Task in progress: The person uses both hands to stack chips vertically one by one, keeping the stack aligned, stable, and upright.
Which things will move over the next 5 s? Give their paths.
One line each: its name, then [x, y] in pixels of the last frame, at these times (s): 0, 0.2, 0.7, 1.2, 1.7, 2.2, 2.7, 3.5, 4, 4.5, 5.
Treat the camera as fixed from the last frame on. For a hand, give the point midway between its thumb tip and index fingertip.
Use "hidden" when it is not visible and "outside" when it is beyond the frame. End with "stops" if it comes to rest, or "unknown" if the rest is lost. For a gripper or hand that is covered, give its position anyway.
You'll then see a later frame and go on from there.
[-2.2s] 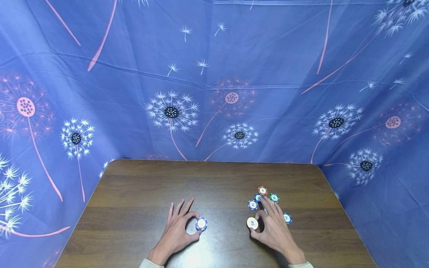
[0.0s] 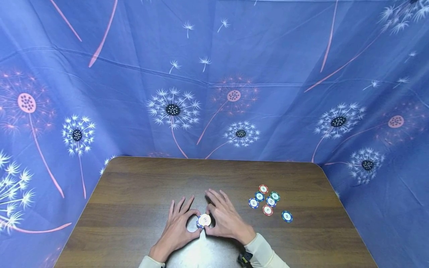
right hand: [211, 224] [211, 223] [217, 222] [213, 224] [220, 222] [263, 221] [288, 217] [295, 222] [295, 223] [295, 224] [296, 227]

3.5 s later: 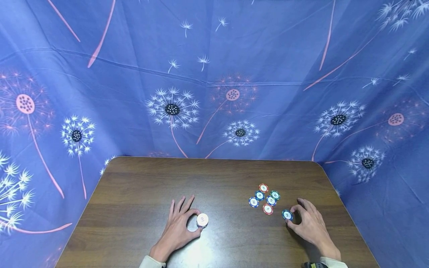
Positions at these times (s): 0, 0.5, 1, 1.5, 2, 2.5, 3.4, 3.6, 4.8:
teal-blue poker chip: [288, 215] [287, 216] [288, 217] [288, 220] [281, 219] [267, 219] [227, 220] [220, 221] [206, 218]
right hand: [295, 220] [295, 222] [296, 223] [296, 226] [290, 226] [274, 225] [234, 225] [227, 225] [217, 219]

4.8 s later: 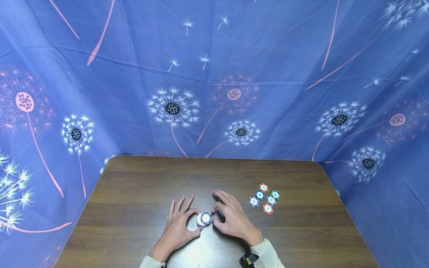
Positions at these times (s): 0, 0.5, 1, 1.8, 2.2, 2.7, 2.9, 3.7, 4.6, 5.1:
right hand: [217, 219] [216, 221] [214, 222] [240, 220] [271, 217] [277, 215] [276, 215] [277, 214] [273, 211] [271, 209]

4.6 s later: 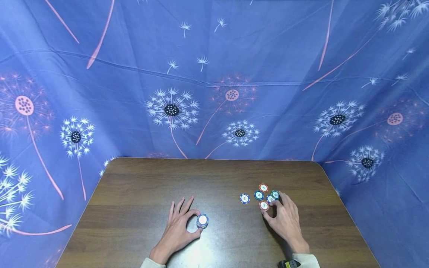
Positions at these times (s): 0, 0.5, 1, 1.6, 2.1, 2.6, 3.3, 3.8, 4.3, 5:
red and white poker chip: [264, 205] [263, 206] [264, 209] [261, 214] [243, 216] [222, 217] [207, 217] [205, 218] stops
right hand: [273, 211] [271, 209] [271, 212] [268, 218] [250, 219] [228, 221] [212, 223] [217, 219] [216, 222] [224, 216]

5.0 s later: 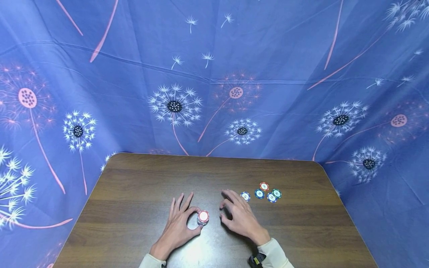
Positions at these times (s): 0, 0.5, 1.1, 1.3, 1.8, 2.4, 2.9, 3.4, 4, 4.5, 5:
dark blue and white poker chip: [245, 196] [245, 196] [246, 196] [246, 197] [246, 198] [246, 198] [246, 199] [245, 205] [235, 209] [224, 210] [211, 213]
right hand: [225, 214] [250, 201] [252, 199] [252, 199] [252, 202] [252, 201] [253, 204] [252, 209] [242, 214] [231, 214] [218, 218]

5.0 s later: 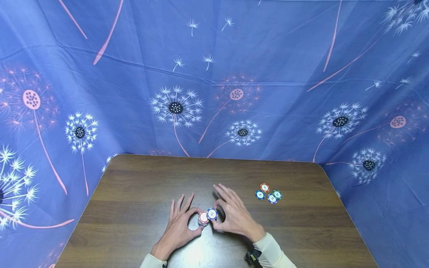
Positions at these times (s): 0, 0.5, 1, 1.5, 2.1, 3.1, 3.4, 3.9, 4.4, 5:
right hand: [218, 218] [213, 220] [216, 216] [216, 218] [215, 220] [279, 203] [286, 199] [285, 197] [285, 199] [286, 201]

